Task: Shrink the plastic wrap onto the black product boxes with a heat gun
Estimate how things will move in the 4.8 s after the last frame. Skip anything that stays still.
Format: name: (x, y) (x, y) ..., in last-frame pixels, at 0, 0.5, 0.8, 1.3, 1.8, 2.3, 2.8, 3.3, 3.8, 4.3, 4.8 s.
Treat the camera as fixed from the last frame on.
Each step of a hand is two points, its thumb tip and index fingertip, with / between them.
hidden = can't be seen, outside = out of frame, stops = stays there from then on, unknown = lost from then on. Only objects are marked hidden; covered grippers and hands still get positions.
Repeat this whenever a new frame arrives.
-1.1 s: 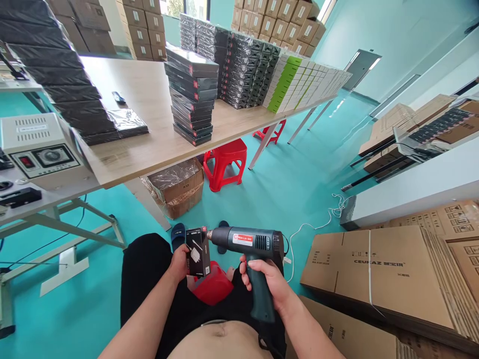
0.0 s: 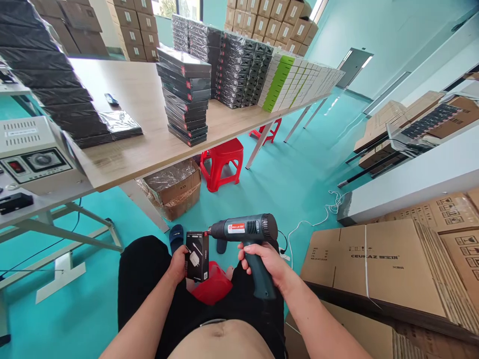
black product box in plastic wrap: (198, 255) (191, 251) (189, 248) (183, 249) (189, 253) (190, 260) (192, 251) (196, 252) (191, 251) stops
dark teal heat gun: (251, 237) (248, 254) (250, 270) (262, 257) (252, 244) (239, 242) (220, 268) (246, 235) (240, 239) (242, 252) (239, 267)
left hand: (192, 250)/(192, 251) (186, 247)/(188, 245) (184, 246)/(186, 244) (176, 236)/(199, 235) (184, 239)/(199, 239) (188, 238)/(201, 242) (186, 240)/(196, 242) (187, 241)/(198, 242) (184, 240)/(194, 241) stops
right hand: (246, 248)/(239, 247) (245, 274)/(238, 272) (249, 292)/(241, 287) (264, 267)/(255, 266) (252, 251)/(244, 250) (240, 255)/(231, 254) (231, 296)/(229, 298) (236, 243)/(232, 243) (238, 250)/(232, 250) (245, 269)/(241, 268) (243, 293)/(236, 289)

